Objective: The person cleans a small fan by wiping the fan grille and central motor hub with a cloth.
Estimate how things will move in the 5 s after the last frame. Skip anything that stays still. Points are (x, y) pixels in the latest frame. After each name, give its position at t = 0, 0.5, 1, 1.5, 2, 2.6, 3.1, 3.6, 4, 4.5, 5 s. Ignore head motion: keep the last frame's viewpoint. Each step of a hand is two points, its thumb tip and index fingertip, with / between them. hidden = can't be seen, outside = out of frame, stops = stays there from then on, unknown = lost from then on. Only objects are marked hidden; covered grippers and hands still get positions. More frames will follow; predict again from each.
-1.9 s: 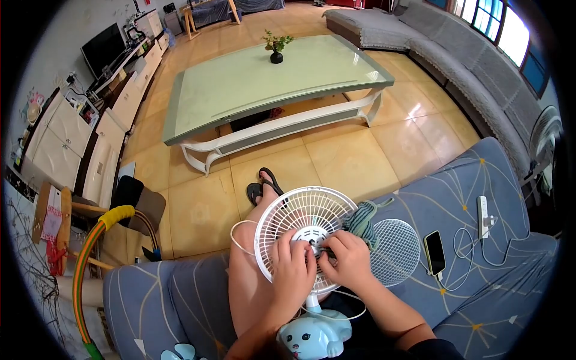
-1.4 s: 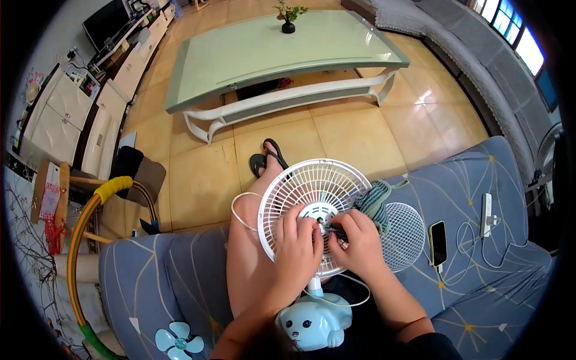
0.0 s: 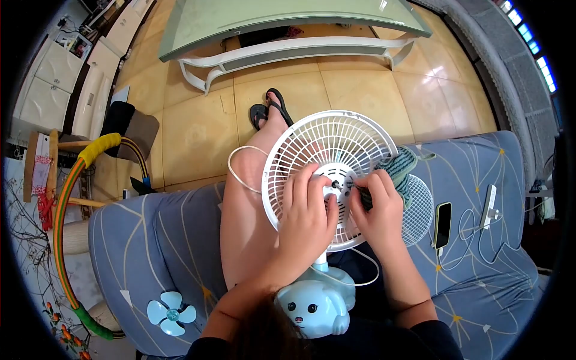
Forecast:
left hand: (330, 197)/(327, 181) (333, 200)/(330, 181) (335, 200)/(334, 182) (331, 198)/(330, 182) (330, 198)/(327, 181) (338, 202)/(336, 180) (337, 201)/(336, 180) (331, 204)/(335, 180) (329, 205)/(333, 179) stops
right hand: (351, 195)/(358, 190) (357, 190)/(364, 184) (358, 193)/(364, 187) (355, 190)/(361, 185) (348, 200)/(353, 193) (357, 190)/(364, 184) (355, 202)/(361, 196) (357, 198)/(363, 194) (354, 205)/(360, 200) (351, 211)/(356, 205) (350, 195)/(356, 191)

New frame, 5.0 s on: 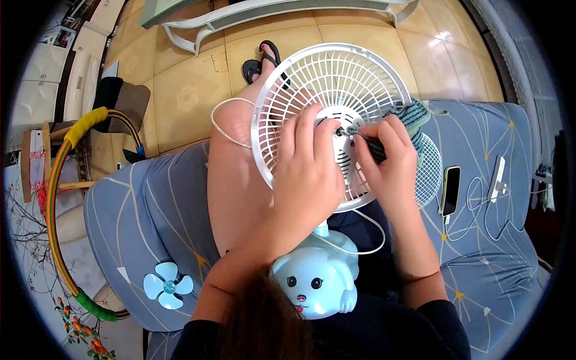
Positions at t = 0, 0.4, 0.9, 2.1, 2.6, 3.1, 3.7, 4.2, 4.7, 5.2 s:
left hand: (323, 158)/(331, 123) (318, 159)/(329, 123) (319, 158)/(331, 124) (326, 160)/(341, 127) (325, 161)/(338, 127) (326, 161)/(338, 127) (327, 156)/(324, 107) (333, 155)/(330, 108) (334, 153)/(334, 115) (336, 155)/(338, 137)
right hand: (353, 146)/(360, 141) (353, 143)/(361, 137) (349, 155)/(356, 149) (362, 166)/(370, 161) (360, 166)/(367, 159) (362, 157)/(370, 153) (360, 155)/(368, 150) (360, 152)/(369, 149) (363, 153)/(372, 149) (366, 148)/(375, 146)

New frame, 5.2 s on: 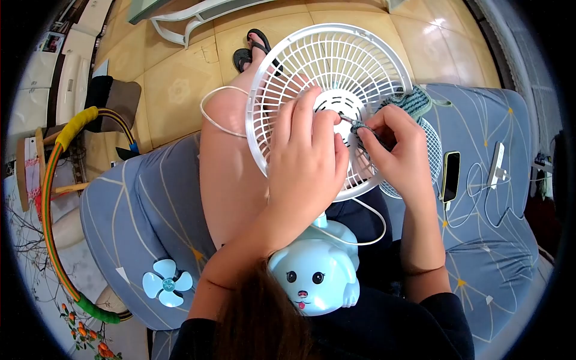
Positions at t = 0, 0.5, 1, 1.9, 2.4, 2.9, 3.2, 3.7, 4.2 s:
small white fan with blue dog-shaped base: (339, 116) (339, 116) (337, 115) (336, 115) (336, 116) (336, 116) (331, 116) (323, 115) (330, 116)
left hand: (331, 140)/(332, 120) (333, 140)/(332, 123) (331, 139)/(329, 126) (330, 138)/(326, 128) (317, 143)/(326, 122) (315, 141)/(327, 120) (309, 141)/(321, 118) (302, 140)/(314, 118) (311, 142)/(320, 119)
right hand: (363, 132)/(372, 130) (362, 131)/(371, 125) (357, 134)/(364, 127) (359, 141)/(368, 136) (356, 150)/(363, 144) (351, 153)/(357, 147) (345, 160)/(350, 153) (336, 145)/(345, 142) (348, 143)/(355, 138)

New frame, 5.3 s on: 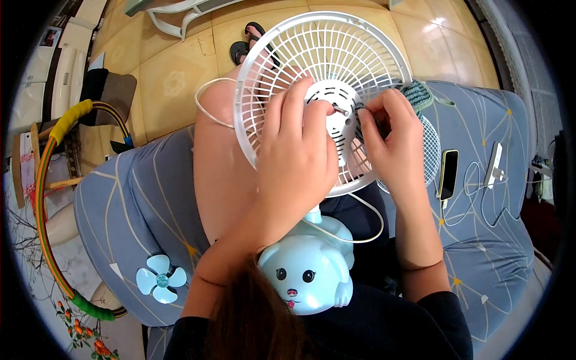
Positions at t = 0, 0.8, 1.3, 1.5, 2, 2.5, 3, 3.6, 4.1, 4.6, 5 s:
green striped cloth: (408, 100) (409, 101) (407, 105) (409, 103) (405, 107) (408, 105) (402, 111) (405, 110) (409, 106) (402, 114) (408, 106)
right hand: (363, 114)/(372, 114) (365, 113)/(373, 109) (356, 138)/(363, 130) (360, 124)/(368, 118) (355, 148)/(361, 141) (361, 129)/(370, 125) (356, 155)/(362, 151) (360, 147)/(366, 143) (362, 131)/(371, 128) (357, 161)/(363, 156) (362, 131)/(372, 128)

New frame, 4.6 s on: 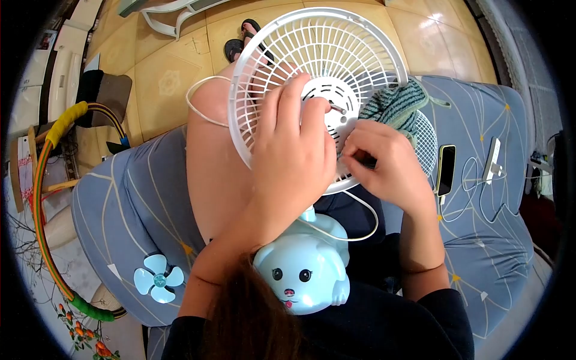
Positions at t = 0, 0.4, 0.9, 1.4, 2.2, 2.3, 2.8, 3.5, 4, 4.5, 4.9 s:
green striped cloth: (395, 108) (401, 100) (394, 108) (393, 109) (400, 101) (399, 102) (396, 105) (405, 94) (410, 90) (374, 102) (372, 109)
left hand: (316, 129)/(321, 108) (319, 131)/(323, 106) (316, 126)/(322, 110) (315, 125)/(321, 109) (316, 131)/(320, 107) (315, 129)/(320, 107) (315, 125)/(322, 108) (315, 130)/(319, 109) (310, 129)/(314, 113) (305, 129)/(310, 110) (315, 129)/(312, 102)
right hand: (349, 157)/(356, 152) (355, 127)/(364, 123) (348, 162)/(354, 157) (348, 166)/(355, 159) (353, 131)/(361, 125) (352, 133)/(359, 129) (348, 144)/(355, 139) (356, 108)/(364, 104) (329, 86)/(334, 80) (338, 100)/(345, 92) (341, 110)/(342, 96)

